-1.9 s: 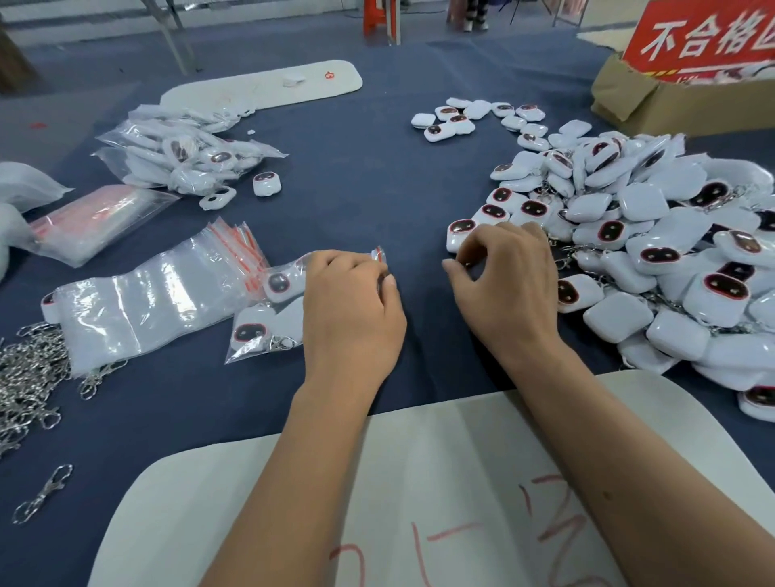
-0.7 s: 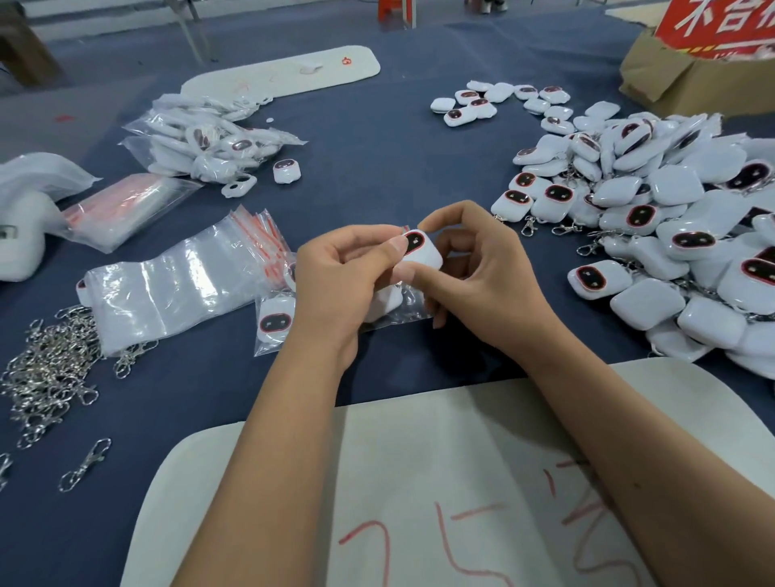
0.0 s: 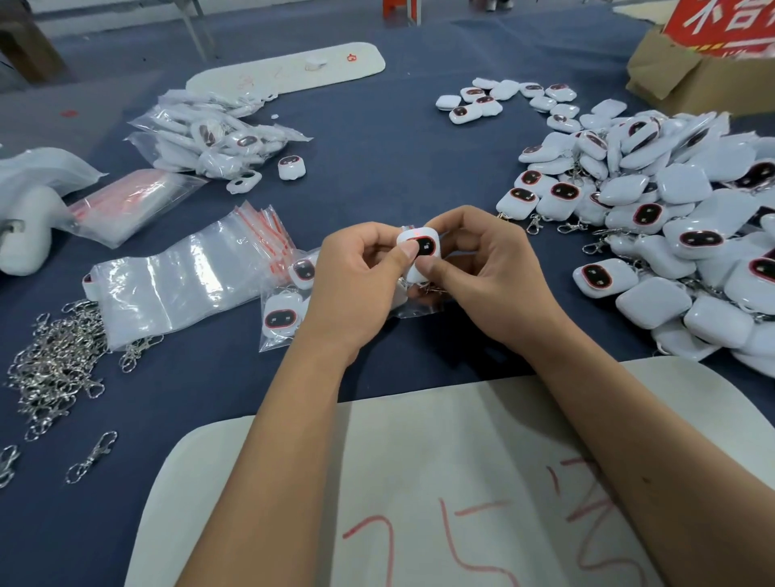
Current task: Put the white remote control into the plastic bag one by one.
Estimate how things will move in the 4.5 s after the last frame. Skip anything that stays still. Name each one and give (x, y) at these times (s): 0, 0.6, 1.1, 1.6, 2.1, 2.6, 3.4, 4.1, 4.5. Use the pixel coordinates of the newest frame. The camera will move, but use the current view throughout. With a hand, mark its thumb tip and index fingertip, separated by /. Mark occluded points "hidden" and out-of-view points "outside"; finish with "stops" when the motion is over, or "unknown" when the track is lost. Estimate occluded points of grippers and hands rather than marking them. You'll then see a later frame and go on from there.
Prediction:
clear zip bag of remotes: (294, 303) (293, 303) (294, 303) (294, 303) (300, 300) (298, 297) (296, 298) (304, 299) (325, 289)
white keychain remote: (419, 249) (420, 250) (425, 252) (424, 247) (437, 238) (441, 232) (426, 250) hidden hidden
left hand: (410, 242)/(416, 245) (412, 242)/(416, 245) (414, 243)/(422, 237) (413, 239)/(414, 243) (396, 239)/(396, 248) (394, 261)/(394, 263) (382, 254)/(384, 254) (397, 229)/(398, 234) (422, 250)/(424, 252)
right hand: (423, 259)/(426, 246) (423, 259)/(430, 248) (435, 242)/(434, 247) (433, 243)/(426, 237) (440, 248)/(434, 227) (450, 238)/(456, 222) (444, 237)/(441, 233) (435, 253)/(421, 286) (487, 225)/(486, 216)

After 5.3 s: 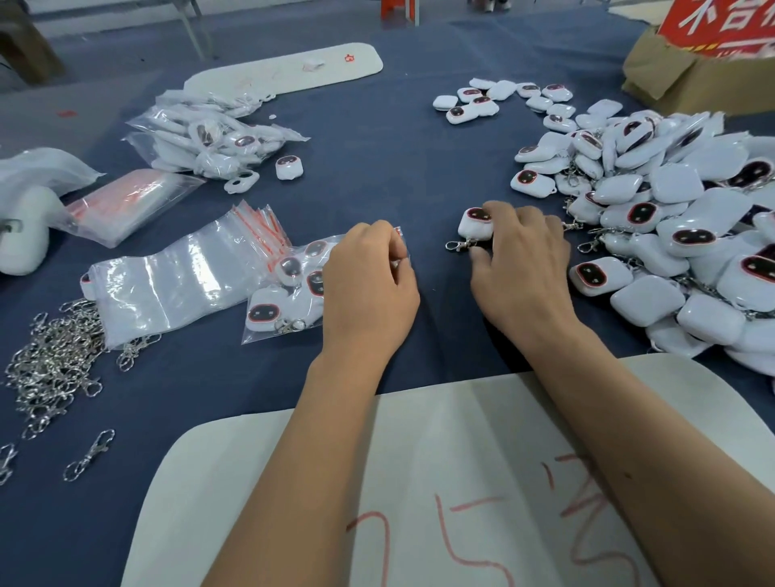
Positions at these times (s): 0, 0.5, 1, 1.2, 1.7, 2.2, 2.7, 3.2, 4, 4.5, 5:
clear zip bag of remotes: (303, 288) (294, 292) (294, 290) (297, 291) (297, 289) (297, 289) (296, 290) (296, 290) (287, 297) stops
white keychain remote: (479, 229) (430, 252) (426, 250) (429, 251) (426, 253) (420, 253) (419, 251) (424, 243) (439, 233) (452, 214) (462, 220)
left hand: (393, 256)/(397, 261) (402, 234)/(411, 235) (414, 246)/(417, 240) (416, 245)/(419, 242) (414, 244)/(415, 245) (409, 243)/(408, 246) (406, 243)/(405, 245) (413, 238)/(411, 241) (381, 236)/(381, 232) (398, 256)/(391, 277) (382, 258)/(391, 275)
right hand: (476, 249)/(485, 213) (419, 248)/(427, 230) (434, 244)/(431, 233) (434, 245)/(433, 235) (433, 245)/(429, 235) (430, 253)/(422, 238) (428, 253)/(420, 237) (419, 259)/(421, 237) (434, 242)/(439, 223) (452, 224)/(461, 196) (436, 236)/(448, 224)

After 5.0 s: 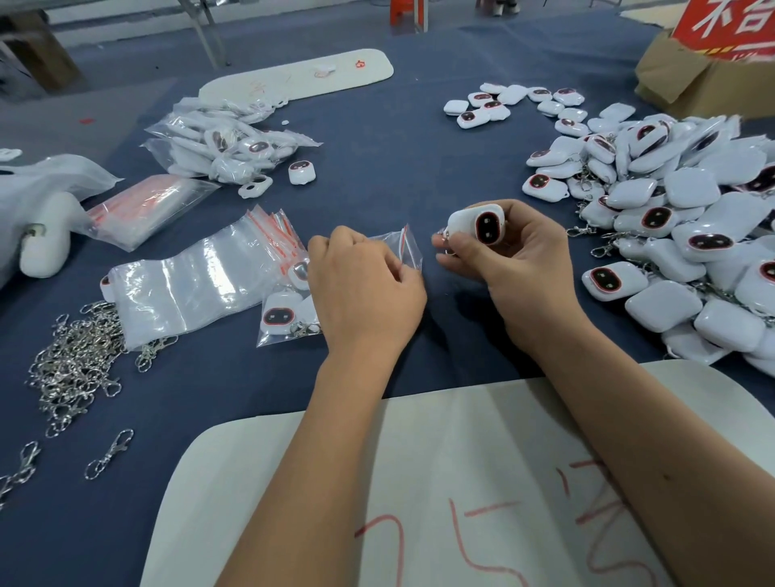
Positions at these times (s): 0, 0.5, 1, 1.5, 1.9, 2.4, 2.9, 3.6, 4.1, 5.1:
clear zip bag of remotes: (299, 300) (299, 299) (306, 294) (300, 305) (324, 297) (322, 285) (304, 288) stops
white keychain remote: (476, 225) (430, 254) (417, 248) hidden hidden hidden hidden hidden hidden hidden
white keychain remote: hidden (485, 226) (485, 226) (485, 226) (485, 226) (486, 243) (436, 245) (427, 256) (431, 249) (440, 262)
left hand: (394, 262)/(403, 279) (382, 249)/(390, 260) (396, 241)/(397, 253) (385, 233)/(388, 249) (436, 254)/(434, 248) (414, 284)/(437, 264) (411, 235)/(414, 232) (421, 249)/(420, 250) (427, 241)/(424, 242) (430, 257)/(433, 253)
right hand: (449, 241)/(461, 229) (424, 263)/(434, 241) (424, 267)/(420, 234) (436, 293)/(388, 286) (468, 253)/(465, 213) (466, 253)/(499, 233) (438, 252)/(444, 224) (429, 266)/(435, 242) (436, 254)/(432, 236) (444, 252)/(439, 257)

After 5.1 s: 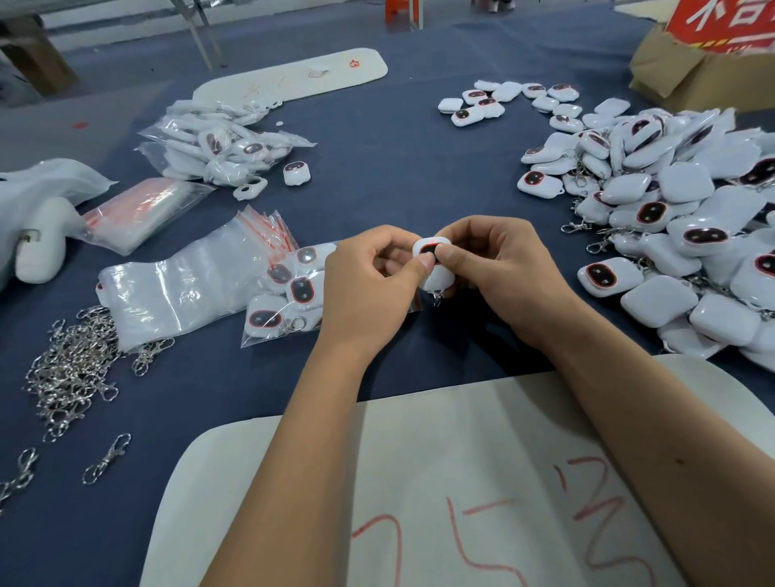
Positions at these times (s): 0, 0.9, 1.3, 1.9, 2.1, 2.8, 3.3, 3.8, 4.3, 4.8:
clear zip bag of remotes: (303, 290) (301, 290) (301, 291) (296, 292) (293, 292) (276, 300) (292, 301) (297, 296) (311, 291) (329, 287)
white keychain remote: (434, 261) (427, 252) (427, 250) (442, 233) (449, 237) (461, 241) (421, 238) hidden hidden hidden
white keychain remote: (610, 276) (610, 276) (610, 276) (610, 276) (610, 276) (610, 276) (610, 276) (610, 276) (610, 276) (633, 278)
left hand: (424, 256)/(427, 252) (418, 250)/(421, 243) (420, 248)/(419, 244) (404, 245)/(375, 250) (378, 250)/(372, 258) (372, 244)/(379, 258) (392, 231)/(392, 250) (393, 234)/(395, 249) (407, 232)/(406, 250) (436, 255)/(436, 266)
right hand: (439, 250)/(434, 255) (430, 267)/(427, 249) (432, 265)/(425, 247) (447, 239)/(440, 221) (453, 240)/(455, 223) (440, 246)/(470, 221) (421, 255)/(433, 225) (423, 277)/(403, 287) (435, 260)/(405, 263) (527, 234)/(549, 200)

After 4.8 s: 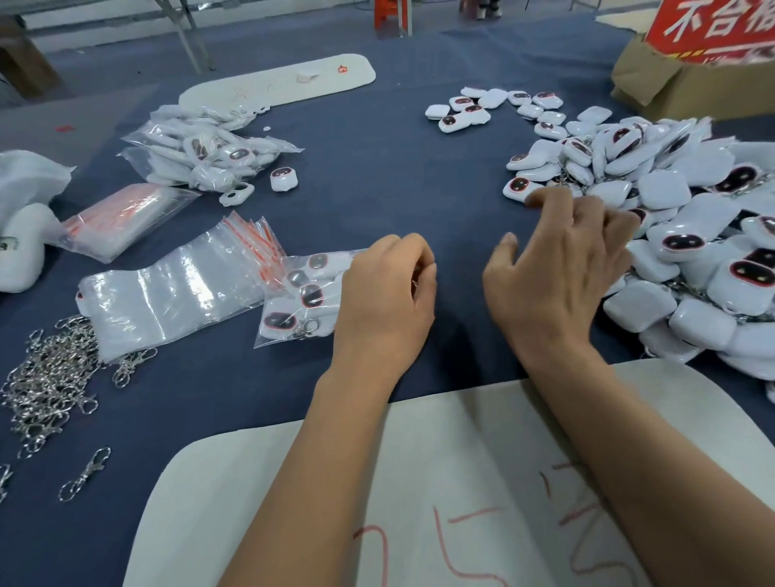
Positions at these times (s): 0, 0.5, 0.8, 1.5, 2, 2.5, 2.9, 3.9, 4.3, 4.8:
clear zip bag of remotes: (315, 294) (310, 296) (302, 295) (299, 298) (295, 296) (289, 299) stops
white keychain remote: (614, 284) (466, 265) (472, 263) (428, 247) (415, 254) (412, 256) (413, 256) (414, 260) (416, 261) (409, 250)
left hand: (422, 261)/(422, 273) (413, 267)/(417, 274) (409, 269)/(413, 276) (420, 240)/(421, 241) (405, 241)/(400, 229) (402, 244)/(397, 225) (405, 244)/(398, 229) (405, 246)/(401, 229) (405, 245)/(403, 232) (400, 239)/(401, 231)
right hand: (512, 240)/(533, 207) (465, 274)/(440, 236) (453, 260)/(476, 245) (432, 243)/(436, 228) (424, 250)/(415, 241) (421, 253)/(412, 242) (422, 255)/(413, 245) (420, 253)/(416, 250) (422, 254)/(417, 250) (414, 259)/(409, 248)

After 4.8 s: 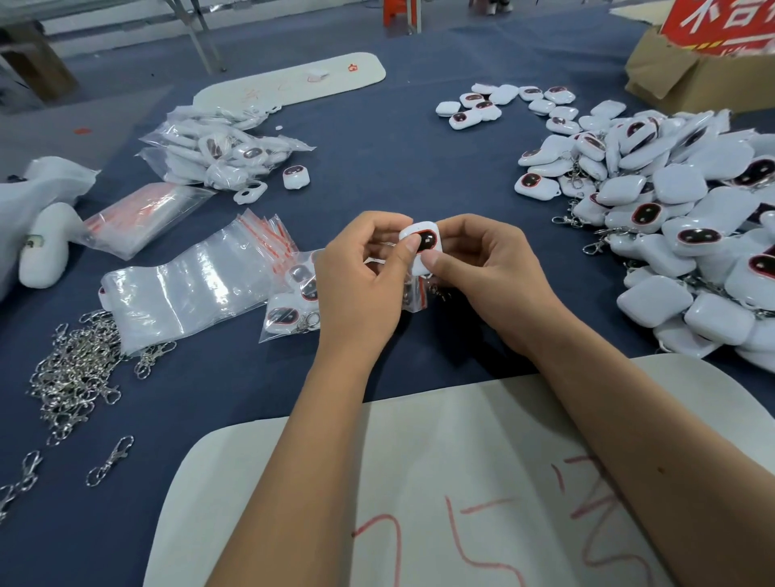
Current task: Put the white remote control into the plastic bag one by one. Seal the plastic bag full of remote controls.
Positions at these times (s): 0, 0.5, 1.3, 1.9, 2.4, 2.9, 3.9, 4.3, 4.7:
clear zip bag of remotes: (303, 293) (301, 294) (302, 294) (301, 296) (300, 297) (313, 292) (417, 237) (423, 224) (451, 267)
white keychain remote: (421, 246) (422, 248) (446, 228) (441, 239) (434, 247) hidden hidden hidden hidden
left hand: (412, 235)/(413, 227) (405, 234)/(409, 231) (416, 240)/(395, 257) (385, 254)/(389, 280) (386, 250)/(388, 277) (400, 232)/(404, 253) (391, 203)/(412, 219) (366, 179)/(385, 180) (468, 279)/(448, 244)
right hand: (426, 255)/(420, 244) (424, 260)/(422, 248) (448, 229)/(452, 213) (465, 221)/(447, 227) (446, 222)/(446, 238) (421, 260)/(402, 260) (444, 228)/(444, 236) (463, 164)/(465, 140) (475, 190)/(501, 161)

